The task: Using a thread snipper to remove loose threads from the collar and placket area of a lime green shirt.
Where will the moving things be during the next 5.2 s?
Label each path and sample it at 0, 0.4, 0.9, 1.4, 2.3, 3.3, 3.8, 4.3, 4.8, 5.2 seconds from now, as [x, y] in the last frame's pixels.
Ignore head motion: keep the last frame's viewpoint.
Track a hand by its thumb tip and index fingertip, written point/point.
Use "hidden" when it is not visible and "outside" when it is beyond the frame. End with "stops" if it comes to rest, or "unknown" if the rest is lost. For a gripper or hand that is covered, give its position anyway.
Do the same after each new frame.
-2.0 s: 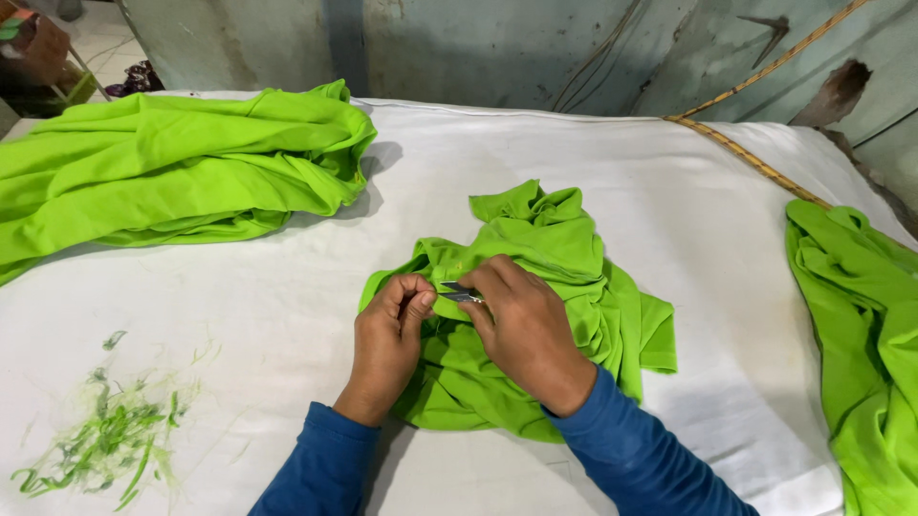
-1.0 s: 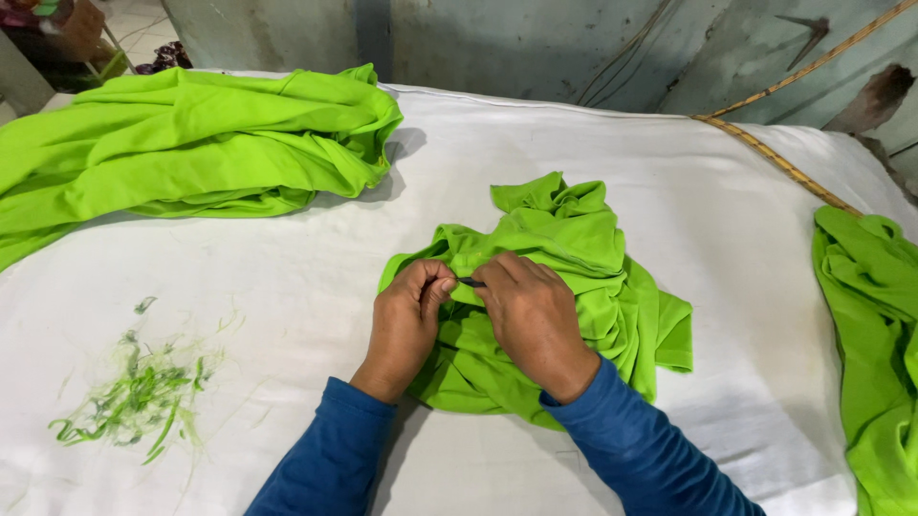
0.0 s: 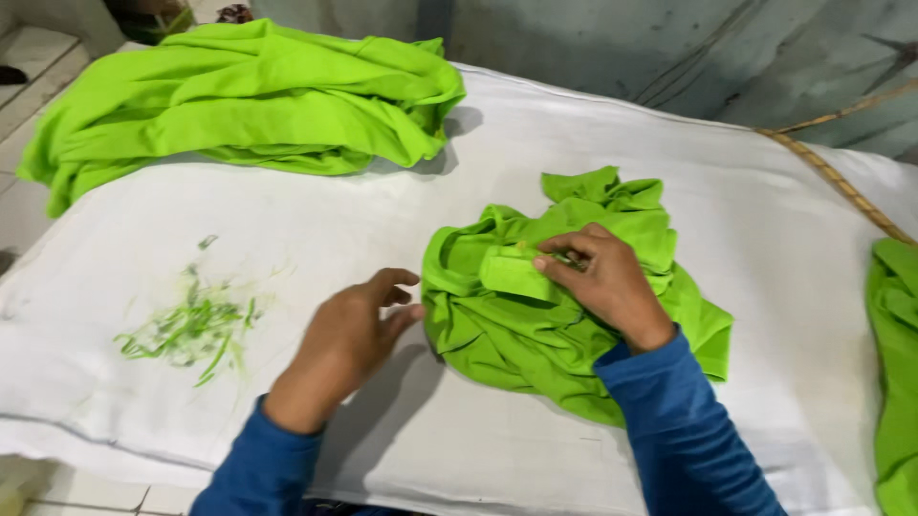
lime green polo shirt: [577, 301] [592, 296] [593, 296] [601, 298] [592, 299] [597, 298] [608, 295] [598, 293] stops
thread snipper with black blades: [568, 258] [565, 260] [560, 253] [568, 249] [599, 236] [643, 275] [654, 280] [656, 281] [629, 313] [619, 315]
left hand: [423, 319]/[414, 290] [518, 300]/[494, 267] [519, 278]/[527, 264] [489, 257]/[497, 261] [446, 263]/[445, 259] [613, 309]/[602, 275] [613, 306]/[609, 301] [592, 301]/[591, 299] [598, 306]/[599, 308] [600, 308]/[599, 308]
right hand: [542, 272]/[545, 253] [539, 275]/[537, 266] [538, 271]/[531, 269] [546, 269]/[564, 236] [590, 250]/[600, 233] [606, 276]/[611, 297] [611, 274]/[618, 288] [632, 296]/[646, 267] [616, 327]/[626, 314] [612, 326]/[617, 313]

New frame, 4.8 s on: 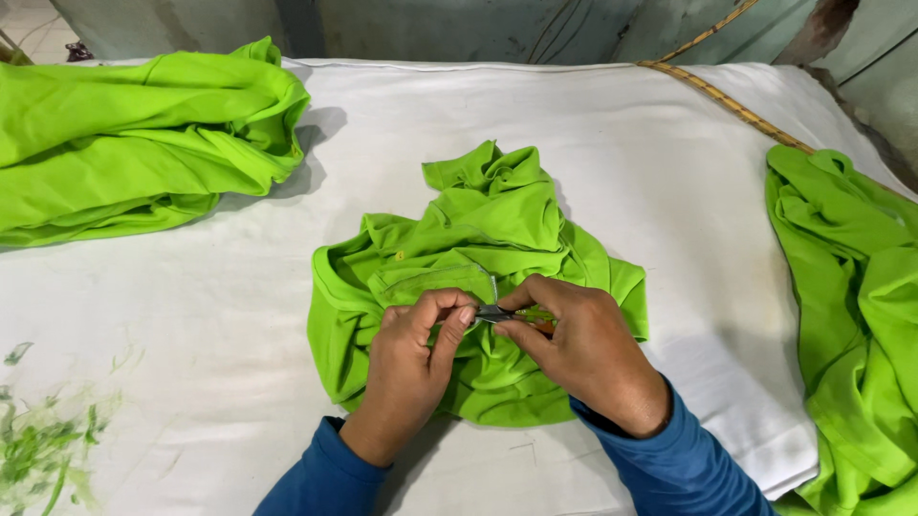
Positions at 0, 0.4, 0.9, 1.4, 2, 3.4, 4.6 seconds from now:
lime green polo shirt: [478, 294] [476, 296] [463, 308] [464, 299] [469, 302] stops
thread snipper with black blades: [509, 317] [502, 320] [540, 270] [433, 294] [492, 251] [493, 252] [432, 272]
left hand: [469, 322]/[475, 320] [471, 323]/[472, 322] outside [151, 357]/[150, 323] [394, 274]/[412, 296] [416, 287]/[415, 283] [414, 285]/[412, 286]
right hand: [498, 336]/[507, 318] [496, 334]/[500, 318] [516, 293]/[529, 266] [423, 320]/[407, 286] [479, 266]/[478, 281] [461, 267]/[460, 270] [446, 288]/[442, 280]

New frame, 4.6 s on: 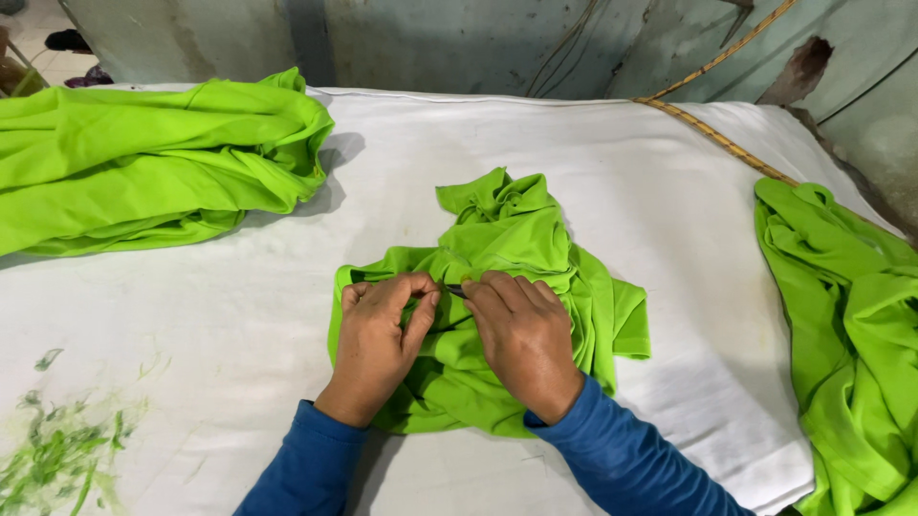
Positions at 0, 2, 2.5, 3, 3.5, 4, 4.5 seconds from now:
lime green polo shirt: [492, 315] [482, 269] [469, 256] [525, 328] [504, 331] stops
thread snipper with black blades: [456, 290] hidden hidden [499, 293] [472, 281] [458, 310] [451, 314]
right hand: [469, 304]/[465, 297] [481, 283]/[483, 284] [467, 344]/[466, 349] [491, 310]/[458, 291] [445, 298]/[463, 249] [444, 319]/[443, 302] [443, 325]/[441, 314]

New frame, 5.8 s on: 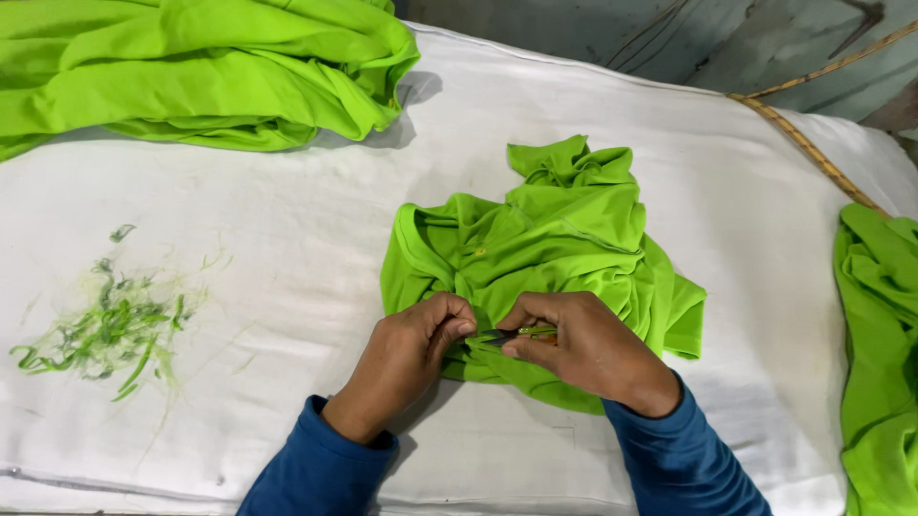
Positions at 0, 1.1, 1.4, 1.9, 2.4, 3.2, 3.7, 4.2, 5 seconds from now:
lime green polo shirt: [542, 280] [528, 294] [528, 294] [560, 282] [569, 274] [575, 277] [575, 279] [561, 280] [570, 280]
thread snipper with black blades: [516, 335] [577, 262] [573, 253] [573, 282] [544, 271] [582, 252] [548, 257] [541, 260] [551, 257]
left hand: [470, 333]/[470, 338] [93, 326]/[76, 333] [32, 351]/outside [483, 367]/[502, 279] [493, 268]/[501, 232] [501, 243]/[487, 269] [495, 242]/[505, 226] [513, 265]/[513, 245] [501, 252]/[506, 252]
right hand: [504, 358]/[505, 341] [571, 285]/[573, 263] [572, 276]/[575, 252] [537, 319]/[548, 259] [538, 285]/[540, 249] [542, 250]/[529, 240] [522, 278]/[528, 282] [518, 283]/[513, 276] [537, 277]/[551, 255]

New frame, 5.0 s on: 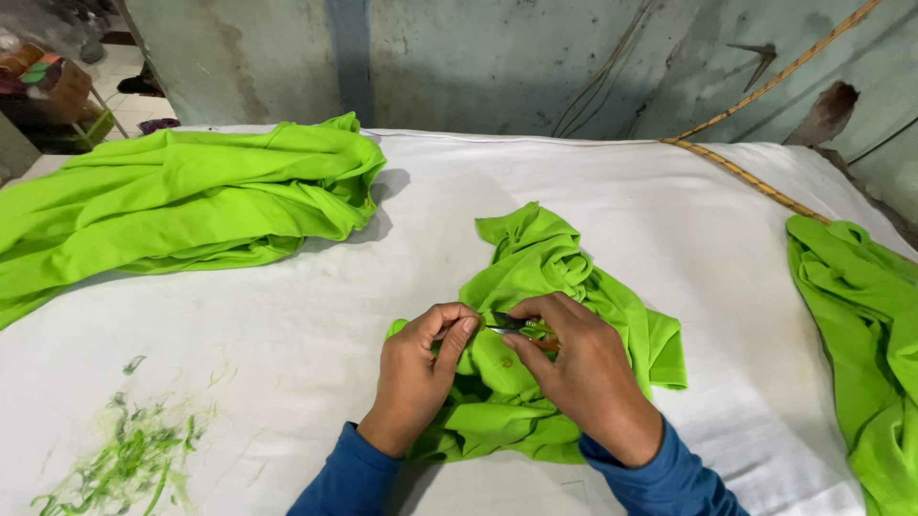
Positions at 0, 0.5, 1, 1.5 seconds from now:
lime green polo shirt: [536, 344] [537, 342] [533, 343] [513, 346]
thread snipper with black blades: [516, 327] [503, 334] [548, 337] [537, 353]
left hand: [471, 331]/[477, 329] [475, 334]/[480, 334] [232, 390]/[222, 388] [118, 494]/[15, 452]
right hand: [507, 347]/[516, 324] [504, 349]/[510, 342] [513, 352]/[516, 354] [500, 379]/[522, 353]

